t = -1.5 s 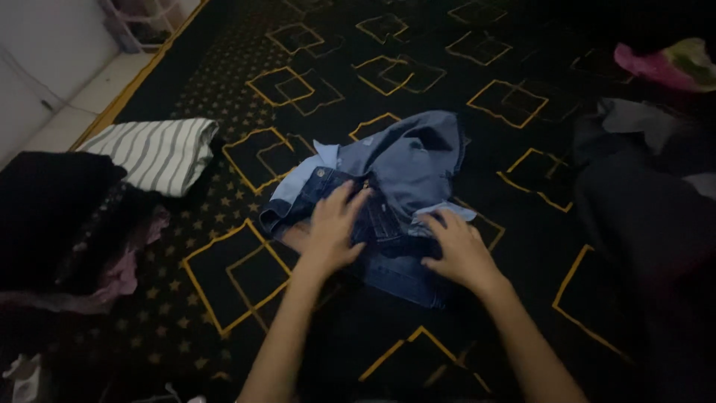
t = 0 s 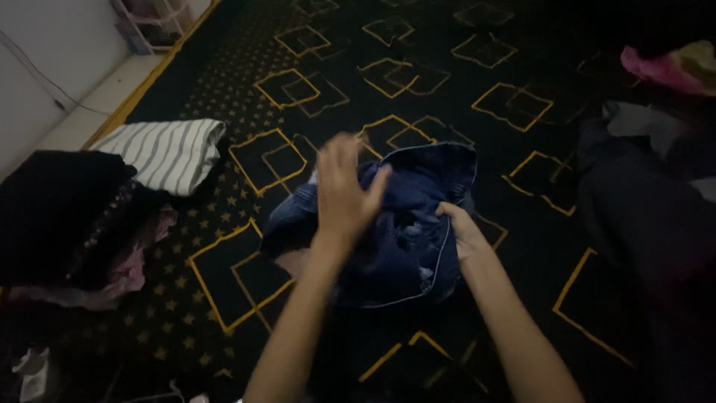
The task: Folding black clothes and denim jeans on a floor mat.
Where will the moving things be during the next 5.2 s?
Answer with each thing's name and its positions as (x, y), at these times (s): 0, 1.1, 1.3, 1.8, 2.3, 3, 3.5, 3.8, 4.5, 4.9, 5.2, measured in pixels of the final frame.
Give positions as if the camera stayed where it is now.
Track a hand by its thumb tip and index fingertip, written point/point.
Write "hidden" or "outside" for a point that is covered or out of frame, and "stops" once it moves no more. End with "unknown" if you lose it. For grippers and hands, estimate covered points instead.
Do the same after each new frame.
blue ripped denim jeans: (386, 224) (381, 221) (380, 224) (371, 221) (376, 218) (388, 183) (407, 87) (396, 233) (390, 243) (386, 225) (386, 234)
left hand: (396, 180)/(375, 151) (386, 216)/(396, 211) (395, 229)/(394, 212) (399, 227)/(394, 209) (388, 229)/(395, 224) (134, 108)/(142, 109) (134, 144)/(151, 129) (264, 259)/(262, 241) (364, 215)/(367, 195) (373, 197)/(375, 184) (359, 194)/(374, 182)
right hand: (430, 211)/(418, 211) (433, 214)/(428, 213) (418, 231)/(422, 212) (408, 237)/(402, 212) (441, 194)/(448, 183) (546, 138)/(526, 141) (610, 99)/(590, 97) (507, 228)/(506, 218) (393, 189)/(398, 177) (369, 230)/(384, 224) (415, 186)/(418, 179)

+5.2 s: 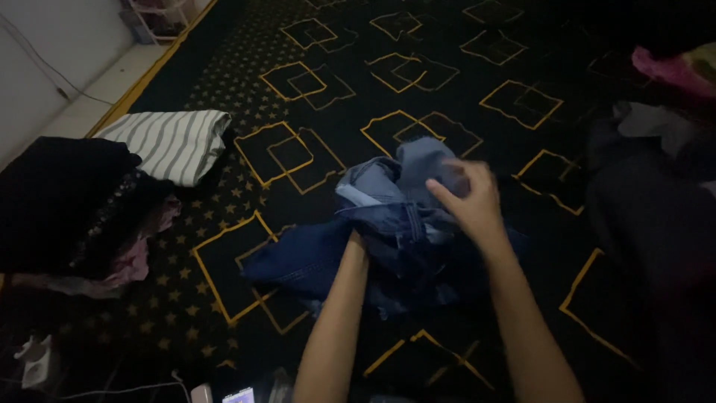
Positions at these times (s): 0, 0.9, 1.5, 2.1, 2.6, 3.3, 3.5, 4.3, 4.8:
blue ripped denim jeans: (397, 235) (394, 228) (392, 235) (427, 240) (436, 246) (435, 250) (432, 248) (413, 250) (430, 210)
left hand: (370, 193)/(386, 181) (391, 201)/(389, 192) (395, 212)/(391, 206) (434, 213)/(429, 169) (416, 207)/(406, 187) (423, 249)/(392, 203) (422, 244)/(410, 220) (369, 187)/(375, 183) (357, 143)/(351, 158)
right hand: (433, 187)/(435, 179) (448, 180)/(469, 148) (443, 223)/(447, 216) (445, 212)/(438, 208) (446, 203)/(451, 200) (487, 252)/(489, 241) (489, 259)/(490, 245) (482, 258)/(475, 234) (540, 195)/(555, 163)

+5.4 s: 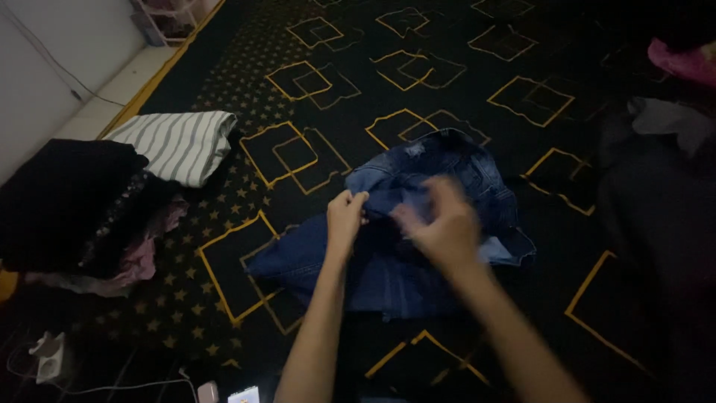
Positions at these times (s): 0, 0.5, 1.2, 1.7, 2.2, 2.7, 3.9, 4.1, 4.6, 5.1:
blue ripped denim jeans: (397, 235) (405, 227) (412, 237) (404, 234) (404, 231) (412, 232) (395, 241) (395, 242) (412, 229) (381, 244)
left hand: (364, 193)/(359, 207) (358, 207)/(347, 219) (374, 204)/(373, 199) (381, 166)/(394, 178) (335, 158)/(345, 161) (375, 237)/(360, 207) (296, 201)/(299, 199) (323, 205)/(313, 213) (355, 216)/(319, 199) (247, 231)/(234, 219)
right hand: (419, 194)/(439, 175) (427, 238)/(428, 207) (475, 212)/(470, 209) (404, 227)/(416, 215) (413, 276)/(412, 271) (381, 311)/(373, 307) (432, 179)/(425, 190) (404, 193)/(402, 204) (390, 212)/(389, 227) (443, 164)/(457, 162)

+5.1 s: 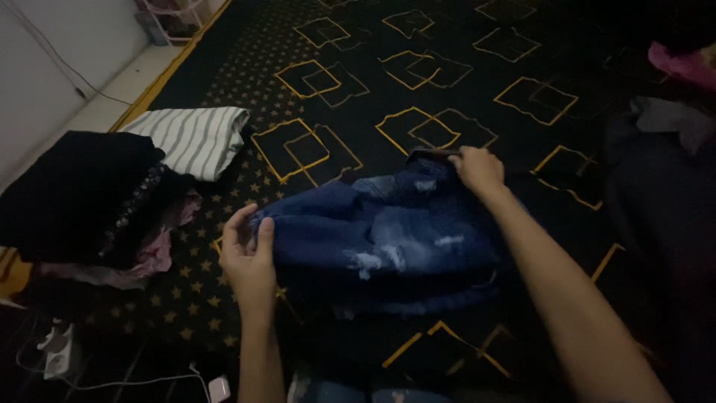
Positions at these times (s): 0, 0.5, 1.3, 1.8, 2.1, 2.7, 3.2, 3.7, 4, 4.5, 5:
blue ripped denim jeans: (392, 235) (398, 204) (398, 220) (407, 214) (424, 178) (400, 225) (411, 206) (403, 215) (404, 199) (398, 218) (397, 218)
left hand: (266, 218)/(252, 208) (195, 204)/(177, 193) (250, 209)/(233, 215) (319, 230)/(277, 223) (255, 168)/(233, 164) (277, 223)/(262, 210) (267, 202)/(250, 196) (311, 208)/(301, 208) (249, 176)/(247, 178) (226, 238)/(207, 219) (238, 249)/(224, 250)
right hand: (450, 159)/(463, 157) (594, 105)/(595, 81) (522, 173)/(525, 164) (529, 205)/(534, 185) (589, 103)/(605, 94) (500, 222)/(509, 198) (520, 171)/(533, 151) (517, 258)/(529, 216) (522, 220)/(545, 171) (506, 245)/(521, 195) (529, 210)/(552, 174)

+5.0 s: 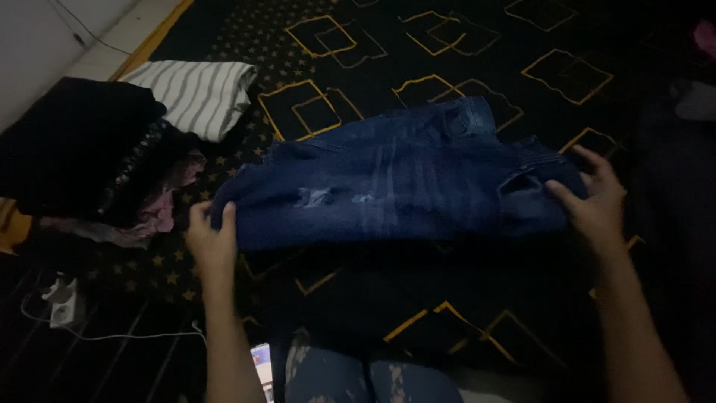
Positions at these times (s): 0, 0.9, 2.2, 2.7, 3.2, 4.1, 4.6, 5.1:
blue ripped denim jeans: (403, 185) (396, 205) (406, 208) (412, 204) (412, 206) (402, 155) (427, 103) (445, 85)
left hand: (237, 207)/(222, 206) (367, 208)/(355, 212) (374, 195)/(355, 200) (395, 190)/(376, 160) (413, 115)/(403, 96) (310, 104)/(304, 111) outside/(266, 6) outside
right hand: (543, 185)/(572, 149) (495, 170)/(516, 172) (506, 159)/(529, 148) (512, 162)/(520, 152) (510, 276)/(542, 258) (490, 115)/(491, 122) (602, 46)/(597, 47) unknown

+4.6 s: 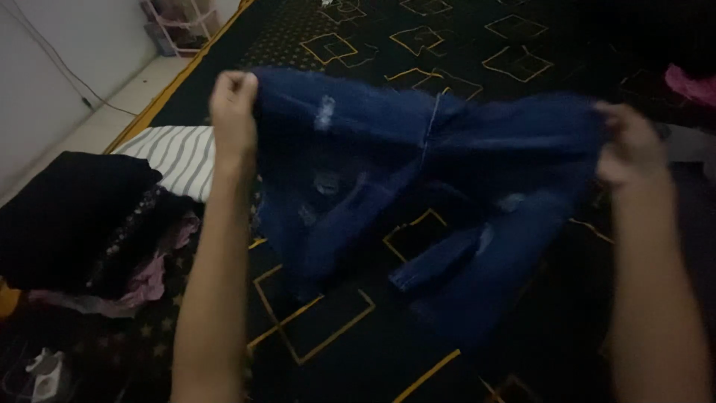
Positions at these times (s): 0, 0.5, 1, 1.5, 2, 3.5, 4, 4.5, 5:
blue ripped denim jeans: (420, 168) (434, 159) (411, 244) (412, 244) (413, 239) (394, 235) (406, 223) (422, 252) (419, 231)
left hand: (252, 78)/(256, 86) (201, 80)/(177, 43) (309, 190)/(302, 187) (316, 184)/(313, 189) (311, 154)/(309, 155) (401, 121)/(378, 126) (306, 96)/(307, 92) (358, 115)/(353, 93) (401, 102)/(394, 80)

